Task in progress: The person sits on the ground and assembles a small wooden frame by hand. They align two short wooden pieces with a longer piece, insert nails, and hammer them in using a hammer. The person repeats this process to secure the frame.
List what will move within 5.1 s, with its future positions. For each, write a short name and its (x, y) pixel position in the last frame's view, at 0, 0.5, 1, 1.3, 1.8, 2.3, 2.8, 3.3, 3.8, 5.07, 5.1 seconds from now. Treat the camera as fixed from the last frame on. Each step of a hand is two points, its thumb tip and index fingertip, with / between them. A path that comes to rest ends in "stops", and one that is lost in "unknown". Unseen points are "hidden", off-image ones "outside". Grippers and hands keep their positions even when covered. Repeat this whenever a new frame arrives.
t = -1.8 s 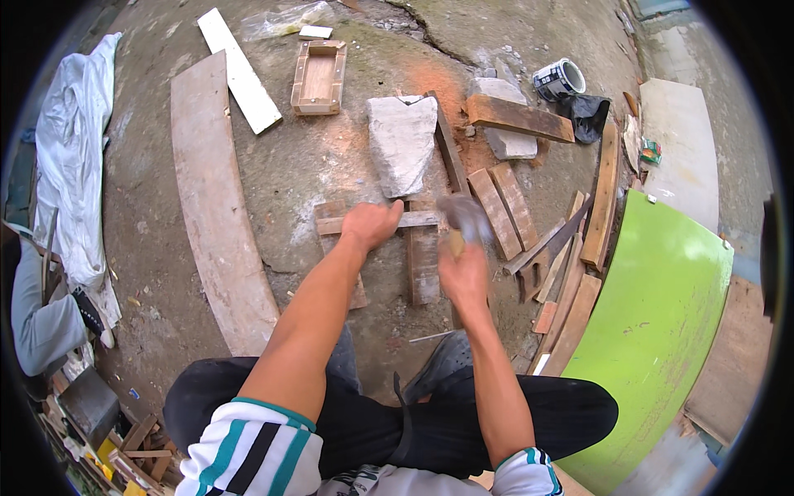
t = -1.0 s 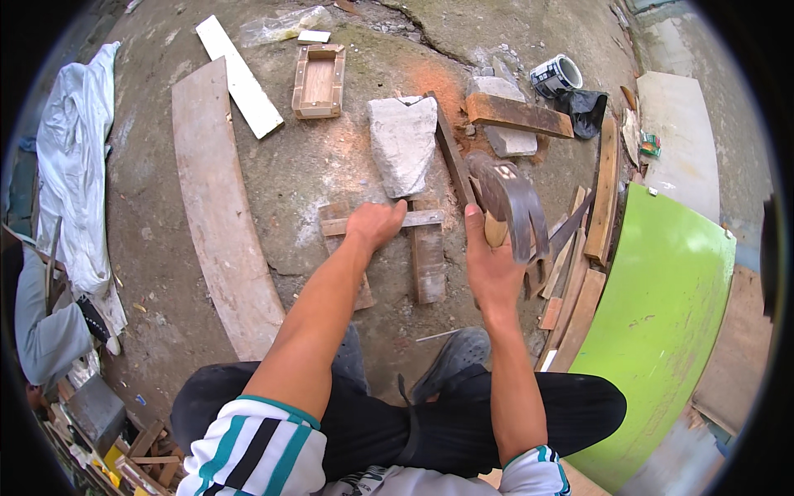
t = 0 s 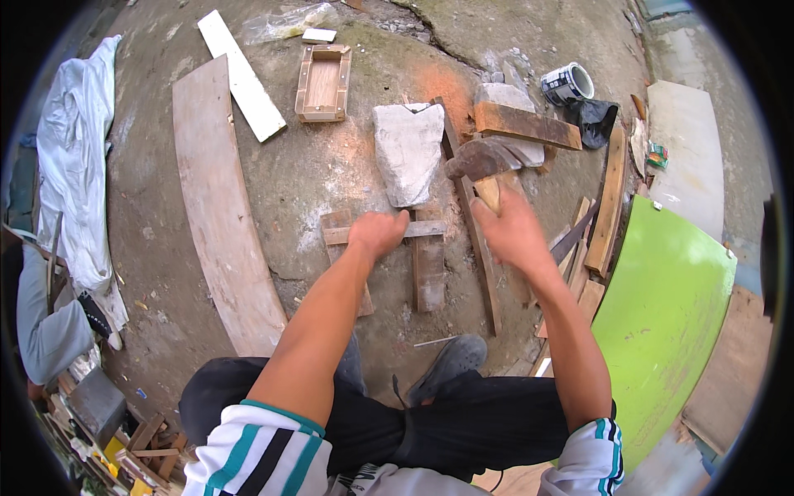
claw hammer with wooden handle: (486, 181) (466, 234) (469, 255) (460, 262) (464, 266) (464, 253) (459, 261) (473, 254) (502, 241) (468, 256) (469, 254)
left hand: (391, 226)/(391, 221) (395, 228)/(396, 222) (394, 224)/(393, 220) (392, 224)/(392, 219) (392, 223)/(390, 219) (392, 222)/(392, 217) (392, 222)/(391, 218) (392, 220)/(393, 215) (392, 220)/(391, 215) (405, 238)/(391, 216) (406, 238)/(392, 216)
right hand: (472, 211)/(480, 206) (459, 246)/(470, 239) (461, 260)/(469, 264) (464, 260)/(475, 265) (463, 261)/(470, 258) (460, 255)/(474, 257) (458, 264)/(467, 264) (455, 260)/(467, 258) (477, 243)/(493, 230) (453, 260)/(454, 265) (452, 259)/(454, 263)

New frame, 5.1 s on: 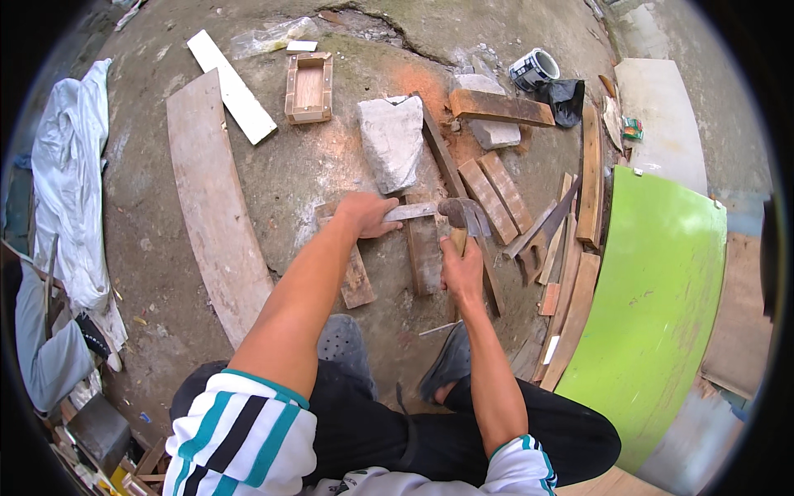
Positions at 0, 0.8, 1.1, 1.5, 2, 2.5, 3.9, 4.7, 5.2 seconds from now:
claw hammer with wooden handle: (460, 231) (442, 223) (505, 199) (498, 193) (489, 203) (494, 214) (448, 225) (471, 250) (470, 287)
thin wooden strip: (378, 215) (377, 215) (373, 218) (375, 217) (373, 217) (372, 217) (380, 214) (399, 204) (446, 198)
short wooden block: (423, 244) (423, 244) (423, 244) (423, 244) (423, 244) (423, 244) (423, 244) (426, 253) (483, 243)
left hand: (397, 227)/(381, 209) (381, 223)/(377, 214) (378, 227)/(374, 218) (381, 227)/(375, 217) (381, 229)/(373, 218) (383, 227)/(375, 217) (378, 223)/(373, 213) (420, 221)/(403, 197) (469, 245)/(486, 188)
right hand: (445, 236)/(447, 242) (446, 217)/(455, 222) (470, 197)/(470, 221) (470, 196)/(474, 212) (456, 205)/(459, 225) (457, 210)/(458, 226) (433, 229)/(439, 240) (455, 258)/(457, 256) (463, 288)/(471, 278)

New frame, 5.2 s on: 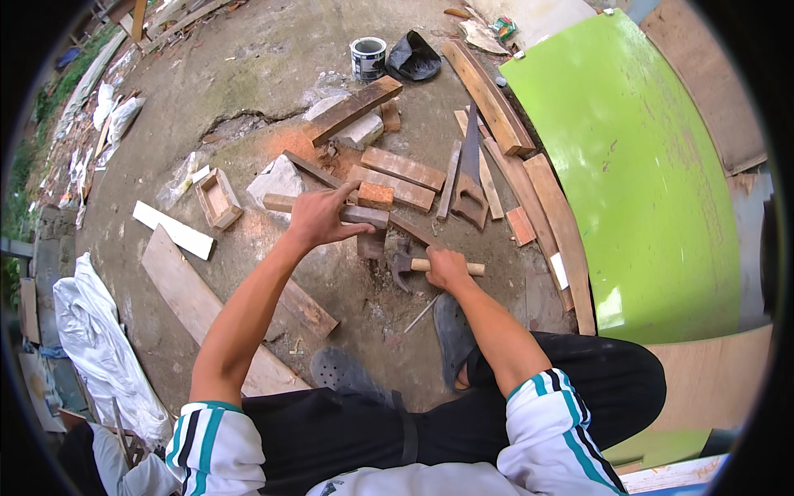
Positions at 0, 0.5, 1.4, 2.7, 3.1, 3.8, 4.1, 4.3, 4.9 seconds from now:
thin wooden strip: (326, 211) (331, 183) (391, 169) (310, 240) (321, 240) (307, 250) (308, 252) (313, 254) (309, 259)
short wooden block: (372, 223) (387, 161) (440, 147) (354, 244) (373, 240) (353, 250) (353, 254) (357, 252) (357, 259)
short wooden block: (301, 305) (301, 305) (301, 305) (301, 305) (301, 302) (288, 310) (272, 306) stops
left hand: (370, 233)/(355, 181) (375, 191)/(346, 134) (391, 129)/(399, 129) (327, 218)/(309, 210) (278, 267)/(252, 268) (290, 288)/(246, 273) (323, 266)/(304, 245) (327, 256)/(314, 242) (319, 254)/(321, 242)
right hand: (430, 271)/(432, 257) (426, 217)/(438, 163) (434, 171)/(454, 120) (355, 265)/(370, 232) (369, 258)/(386, 228) (351, 269)/(369, 237) (354, 276)/(368, 241) (359, 277)/(373, 239) (361, 289)/(371, 246)

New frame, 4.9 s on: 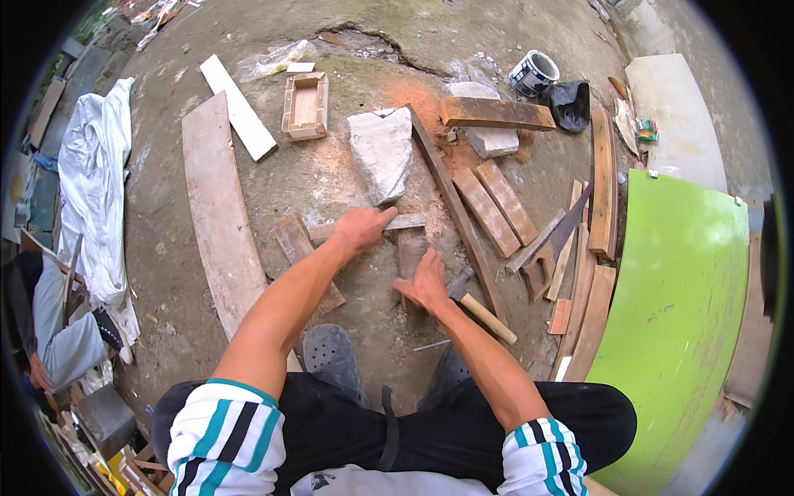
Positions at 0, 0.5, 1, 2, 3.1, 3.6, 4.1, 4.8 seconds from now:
short wooden block: (412, 254) (413, 254) (428, 271) stops
black plastic bag: (567, 105) (567, 105) (567, 105) (570, 103) (575, 102) (575, 102) (564, 97) (574, 172)
left hand: (379, 226)/(387, 215) (377, 227)/(383, 213) (441, 219)/(434, 198) (527, 208)/(528, 191) (527, 205)/(523, 185) (503, 212)/(506, 183) (512, 221)/(504, 188) (522, 195)/(507, 171)
right hand: (396, 284)/(430, 248) (394, 281)/(429, 248) (451, 220)/(457, 228) (558, 121)/(557, 119) (588, 132)/(585, 126) (592, 143)/(589, 134) (571, 110)/(566, 130) (595, 182)/(592, 184)

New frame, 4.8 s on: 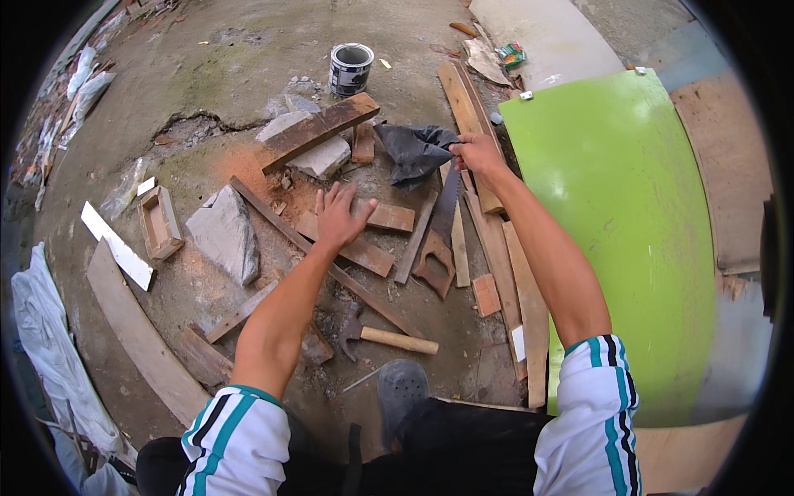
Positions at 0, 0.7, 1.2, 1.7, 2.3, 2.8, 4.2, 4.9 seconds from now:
short wooden block: (315, 343) (315, 343) (315, 343) (315, 343) (276, 337) (276, 332) stops
black plastic bag: (414, 151) (485, 354) (476, 349) stops
left hand: (377, 203)/(356, 184) (469, 321)/(464, 306) (279, 261)/(275, 247) (272, 301)/(250, 287) (276, 313)/(258, 279) (263, 311)/(267, 279) stops
right hand: (450, 145)/(449, 149) (543, 336)/(547, 338) (379, 281)/(366, 268) (300, 321)/(308, 315) (296, 329)/(301, 321) stops

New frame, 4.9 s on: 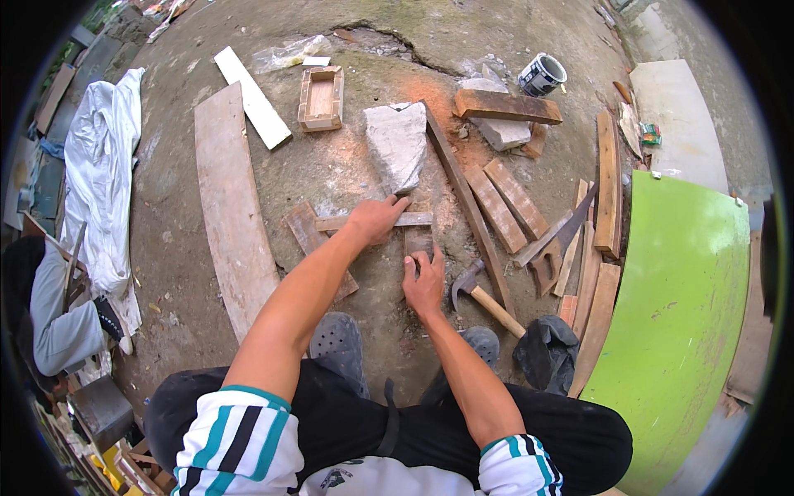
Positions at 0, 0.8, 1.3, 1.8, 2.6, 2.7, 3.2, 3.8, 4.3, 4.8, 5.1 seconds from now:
thin wooden strip: (375, 221) (379, 208) (382, 200) (382, 203) (372, 226) (370, 226) (371, 225) (367, 237) stops
small metal nail: hidden hidden hidden hidden (437, 215) (436, 213) (422, 209) (412, 208) stops
left hand: (390, 228)/(405, 200) (405, 241)/(397, 221) (406, 239)/(400, 220) (407, 237)/(399, 216) (397, 232)/(407, 202) (396, 231)/(407, 201) (396, 229)/(408, 201) (412, 209)/(413, 202) stops
right hand: (408, 260)/(414, 256) (407, 268)/(412, 267) (407, 268)/(412, 266) (408, 264)/(413, 263) (430, 209)/(429, 207) (428, 209)/(428, 208) (422, 211)/(425, 208) (416, 211)/(419, 206) (460, 240)/(467, 241) (461, 289)/(482, 278) (474, 301)/(481, 280)

